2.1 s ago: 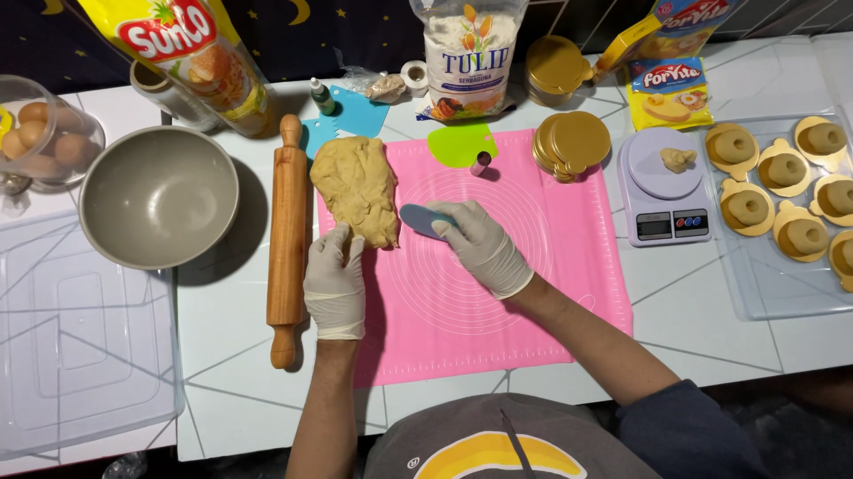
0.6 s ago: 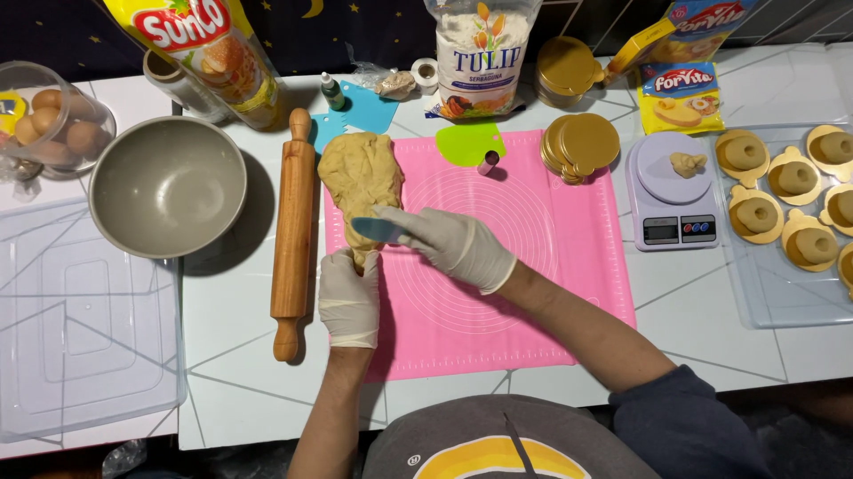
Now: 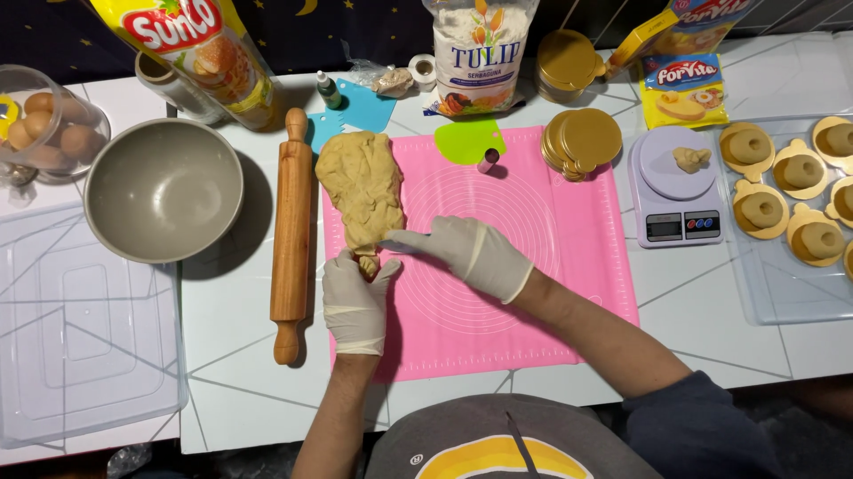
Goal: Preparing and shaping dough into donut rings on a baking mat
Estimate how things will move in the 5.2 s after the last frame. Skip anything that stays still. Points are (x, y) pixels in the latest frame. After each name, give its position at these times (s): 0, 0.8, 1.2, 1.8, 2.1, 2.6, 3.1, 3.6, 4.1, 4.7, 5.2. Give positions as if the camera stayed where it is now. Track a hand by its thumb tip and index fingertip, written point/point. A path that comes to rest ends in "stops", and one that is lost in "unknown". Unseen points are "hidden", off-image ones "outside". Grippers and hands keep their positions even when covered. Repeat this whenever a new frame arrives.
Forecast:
blue plastic dough scraper: (386, 245) (466, 214) (558, 173) (573, 169) (573, 169) (573, 169) (573, 169) (566, 170) (567, 172) (581, 179) (581, 179)
small cut piece of dough: (368, 265) (367, 253) (410, 242) (439, 256) (481, 251) (715, 153) hidden hidden hidden hidden hidden
small dough portion: (690, 160) (690, 160) (690, 160) (690, 160) (690, 160) (690, 160) (701, 150) (709, 151) (709, 151) (709, 151) (686, 156)
left hand: (397, 266)/(357, 262) (376, 255)/(376, 236) (417, 235)/(419, 222) (452, 262)/(432, 225) (449, 259)/(439, 229) (401, 236)/(355, 197) (400, 244)/(370, 202) (390, 239)/(378, 213) (407, 229)/(375, 220) (404, 234)/(377, 216) (398, 234)/(364, 206)
right hand: (427, 250)/(390, 234) (481, 219)/(462, 187) (566, 179)/(575, 144) (456, 291)/(448, 244) (474, 264)/(472, 240) (699, 157)/(721, 138) (709, 146)/(717, 131) (555, 193)/(600, 147) (550, 198)/(591, 154) (611, 169)/(647, 135) (677, 157)/(686, 134)

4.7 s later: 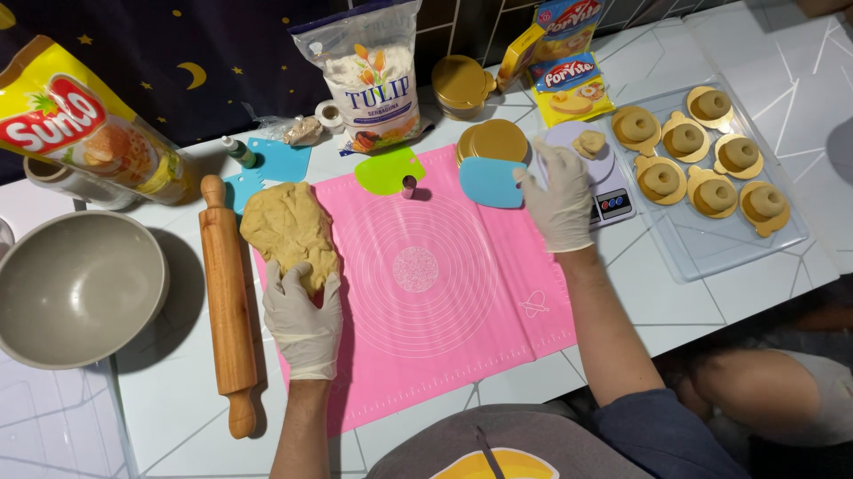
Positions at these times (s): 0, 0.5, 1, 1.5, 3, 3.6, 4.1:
small dough portion: (589, 144) (578, 150) (404, 270) (408, 266) (402, 269) (400, 273) (396, 274)
wooden rolling pin: (228, 302) (228, 302) (228, 302) (228, 302) (228, 302) (226, 301) (196, 267)
left hand: (335, 278)/(303, 267) (329, 279)/(287, 260) (400, 277)/(391, 254) (421, 290)/(413, 260) (277, 213)/(255, 186) (255, 291)/(175, 285) (232, 293)/(187, 292)
right hand: (516, 174)/(536, 139) (572, 151)/(574, 130) (399, 289)/(394, 248) (426, 273)/(411, 237) (402, 296)/(393, 248) (407, 300)/(396, 251) (430, 266)/(417, 223)

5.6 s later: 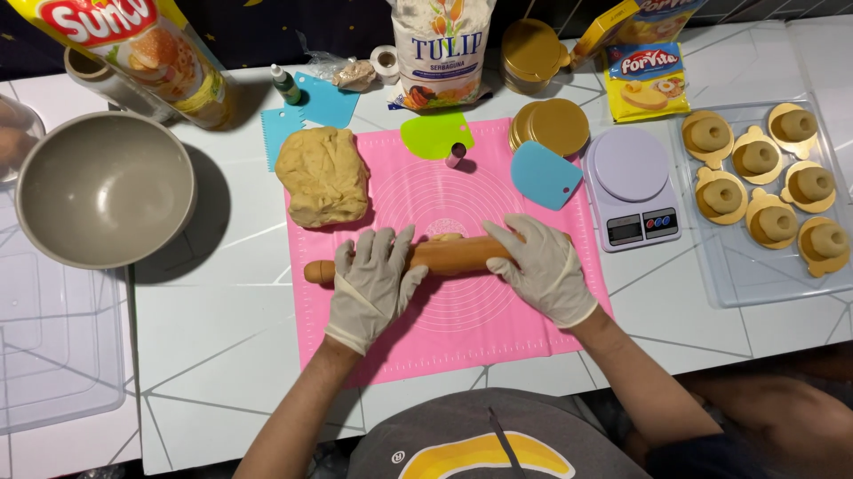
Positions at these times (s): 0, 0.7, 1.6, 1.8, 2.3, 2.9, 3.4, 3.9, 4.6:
small dough portion: (446, 241) (446, 241) (446, 241) (446, 241) (454, 250) (441, 264) (434, 250) stops
wooden rolling pin: (440, 258) (443, 274) (439, 268) (436, 260) (429, 231) (420, 227) (432, 253) (427, 240) (425, 244)
left hand: (423, 269)/(408, 230) (419, 292)/(415, 246) (419, 281)/(414, 236) (425, 265)/(411, 218) (442, 250)/(449, 233) (430, 271)/(444, 258) (478, 333)/(466, 308) (413, 250)/(393, 198) (421, 265)/(401, 221)
right hand: (489, 264)/(486, 224) (491, 286)/(486, 249) (485, 278)/(484, 243) (482, 265)/(483, 231) (472, 217)/(461, 203) (472, 245)/(473, 206) (485, 276)/(494, 230) (472, 231)/(463, 199) (461, 261)/(469, 213)

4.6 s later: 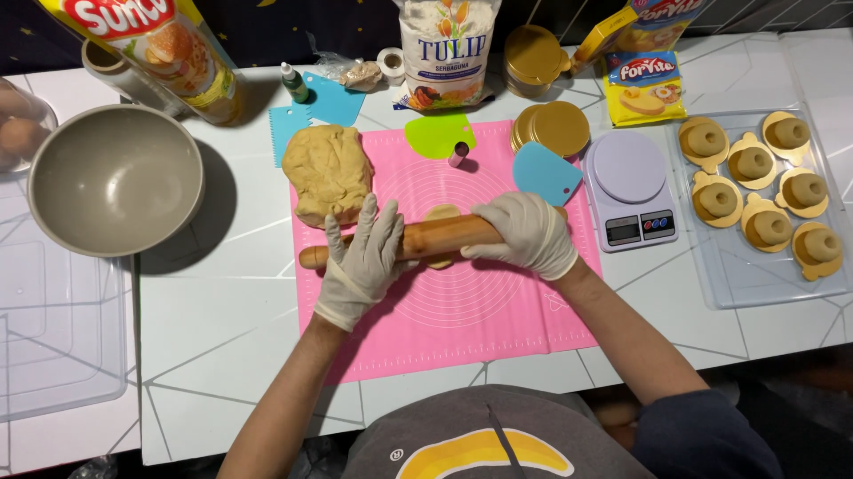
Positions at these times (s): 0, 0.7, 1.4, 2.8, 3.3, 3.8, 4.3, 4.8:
wooden rolling pin: (429, 238) (430, 221) (438, 261) (432, 242) (430, 265) (422, 218) (427, 268) (419, 231)
left hand: (424, 258)/(405, 215) (410, 198)/(394, 150) (430, 288)/(426, 240) (409, 261)/(395, 234) (411, 295)/(397, 246) (400, 240)/(388, 200) (410, 285)/(404, 269) (406, 259)/(383, 211)
right hand: (463, 256)/(472, 208) (471, 179)/(465, 165) (479, 257)/(471, 232) (487, 258)/(476, 242) (480, 268)/(480, 224) (470, 223)/(467, 186) (495, 282)/(487, 273) (478, 228)/(474, 193)

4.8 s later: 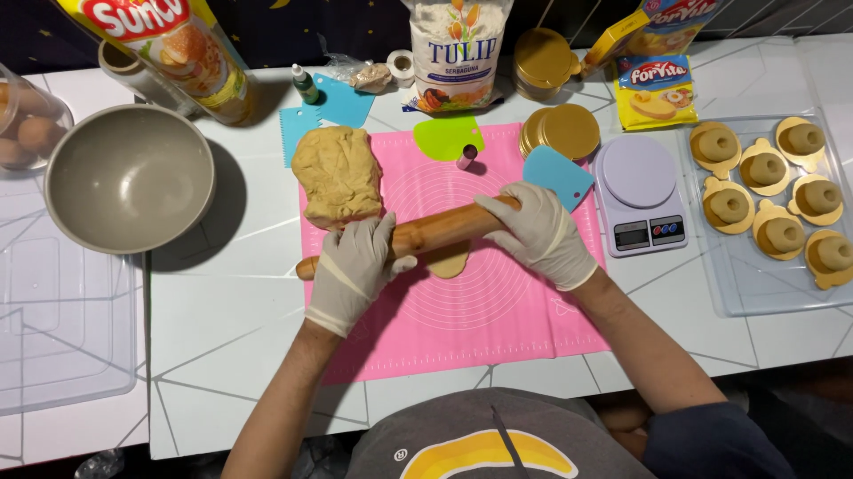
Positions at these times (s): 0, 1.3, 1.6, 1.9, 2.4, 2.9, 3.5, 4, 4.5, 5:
small dough portion: (448, 259) (448, 259) (448, 259) (448, 259) (446, 253) (450, 255) (464, 235) stops
wooden rolling pin: (426, 234) (431, 296) (421, 278) (281, 185) (262, 213) stops
left hand: (413, 261)/(391, 213) (433, 315)/(416, 262) (407, 294)/(389, 255) (314, 226)/(272, 223) (289, 225)/(247, 236) (318, 196)/(298, 164) (455, 229)/(451, 224) (441, 219)/(439, 217) (437, 213)/(440, 214) (458, 227)/(445, 191)
right hand: (486, 231)/(482, 197) (490, 311)/(487, 287) (486, 284)/(484, 261) (474, 229)/(468, 210) (451, 238)/(453, 221) (445, 238)/(448, 228) (469, 205)/(465, 192) (469, 205)/(469, 186) (459, 230)/(462, 196) (459, 234)/(457, 202)

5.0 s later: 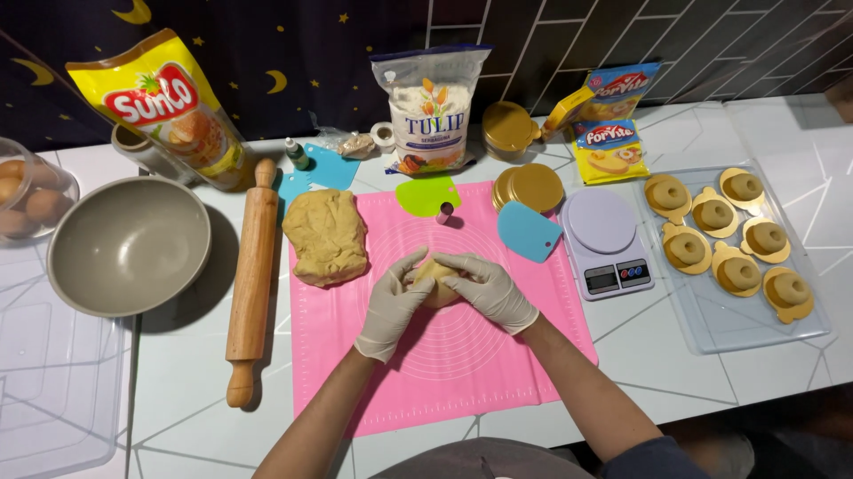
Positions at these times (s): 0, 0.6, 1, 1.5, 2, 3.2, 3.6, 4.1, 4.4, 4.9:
small dough portion: (437, 281) (437, 279) (437, 279) (439, 278) (428, 280) (415, 283) (435, 280) (402, 286) (403, 291) (421, 286)
left hand: (437, 278)/(424, 245) (437, 287)/(421, 248) (434, 289)/(427, 253) (431, 284)/(430, 265) (420, 278)/(421, 263) (433, 291)/(442, 288) (449, 295)/(411, 252) (428, 276)/(412, 268) (440, 288)/(416, 277) (419, 281)/(427, 251)
right hand: (439, 285)/(435, 255) (439, 284)/(438, 252) (447, 271)/(446, 241) (457, 270)/(451, 247) (423, 307)/(424, 258) (435, 296)/(435, 258) (442, 289)/(441, 267) (428, 298)/(425, 273) (436, 287)/(428, 271) (416, 308)/(420, 260)

